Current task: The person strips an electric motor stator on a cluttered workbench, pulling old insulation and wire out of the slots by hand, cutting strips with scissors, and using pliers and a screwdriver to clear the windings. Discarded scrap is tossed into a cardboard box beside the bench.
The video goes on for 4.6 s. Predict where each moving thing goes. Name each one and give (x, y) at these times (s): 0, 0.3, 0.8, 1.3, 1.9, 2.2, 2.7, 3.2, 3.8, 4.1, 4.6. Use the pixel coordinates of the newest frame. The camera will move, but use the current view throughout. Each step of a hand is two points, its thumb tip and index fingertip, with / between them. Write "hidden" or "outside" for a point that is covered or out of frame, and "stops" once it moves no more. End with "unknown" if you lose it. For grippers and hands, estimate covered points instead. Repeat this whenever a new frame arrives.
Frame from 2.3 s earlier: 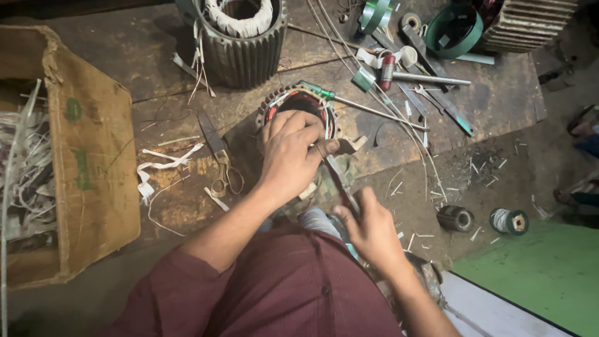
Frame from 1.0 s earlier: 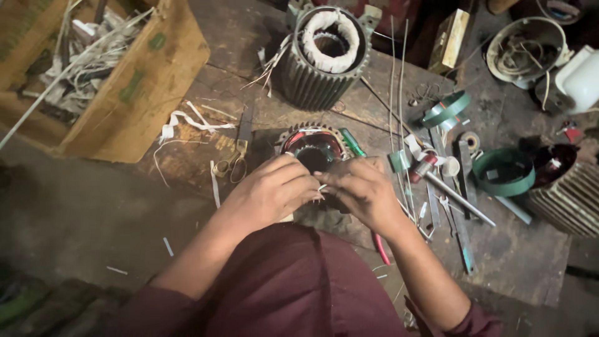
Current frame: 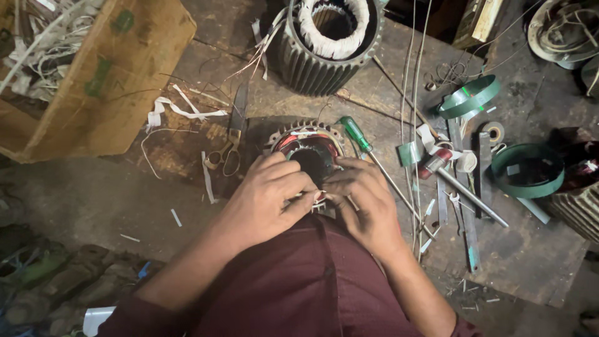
left hand: (314, 197)/(308, 194) (315, 200)/(309, 195) (317, 198)/(307, 195) (317, 198)/(307, 195) (303, 207)/(303, 198) (302, 206)/(304, 188) (315, 203)/(322, 190) (320, 203)/(323, 195) (309, 201)/(314, 192) (309, 197)/(312, 187) (301, 206)/(310, 188)
right hand: (329, 195)/(331, 190) (333, 192)/(332, 187) (331, 193)/(329, 188) (333, 195)/(328, 189) (324, 199)/(325, 194) (332, 197)/(333, 190) (340, 199)/(342, 187) (347, 193)/(352, 185) (345, 186)/(351, 181) (353, 185)/(339, 180) (351, 193)/(331, 184)

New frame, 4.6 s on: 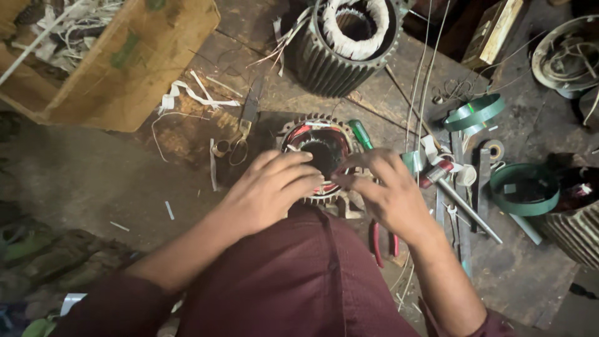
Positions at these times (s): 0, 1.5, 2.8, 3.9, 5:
finned motor stator with red windings: (316, 157) (316, 158) (324, 157) (318, 158) (301, 156)
left hand: (306, 197)/(317, 179) (290, 177)/(301, 180) (292, 153)/(324, 179) (356, 99)/(374, 126) (272, 193)/(258, 162)
right hand: (356, 190)/(338, 178) (330, 204)/(326, 186) (339, 191)/(341, 182) (299, 241)/(342, 224) (353, 141)/(361, 114)

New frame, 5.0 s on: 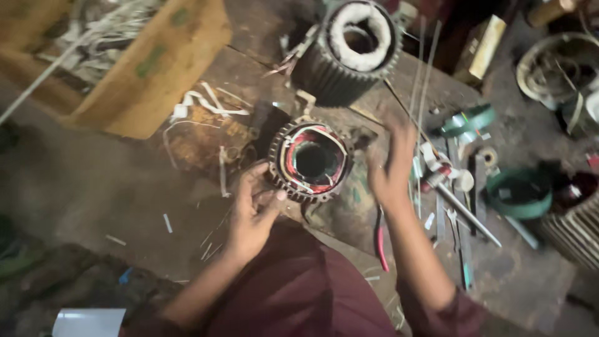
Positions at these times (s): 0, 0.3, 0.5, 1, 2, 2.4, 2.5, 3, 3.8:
thin copper wire piece: hidden hidden hidden (296, 258) (251, 185) (240, 189) (241, 191) (204, 190) (162, 116)
left hand: (282, 196)/(268, 166) (257, 198)/(265, 180) (262, 194)/(274, 181) (243, 176)/(263, 180) (233, 191)/(237, 193) (204, 187)/(207, 195) (208, 189)/(216, 201) (145, 157)/(158, 182) (128, 101)/(170, 90)
right hand: (360, 144)/(367, 120) (320, 184)/(330, 179) (306, 201)/(307, 178) (316, 193)/(319, 182) (262, 195)/(268, 187) (268, 192)/(272, 186) (263, 195)/(268, 187) (237, 201)/(240, 191) (230, 213)/(232, 202)

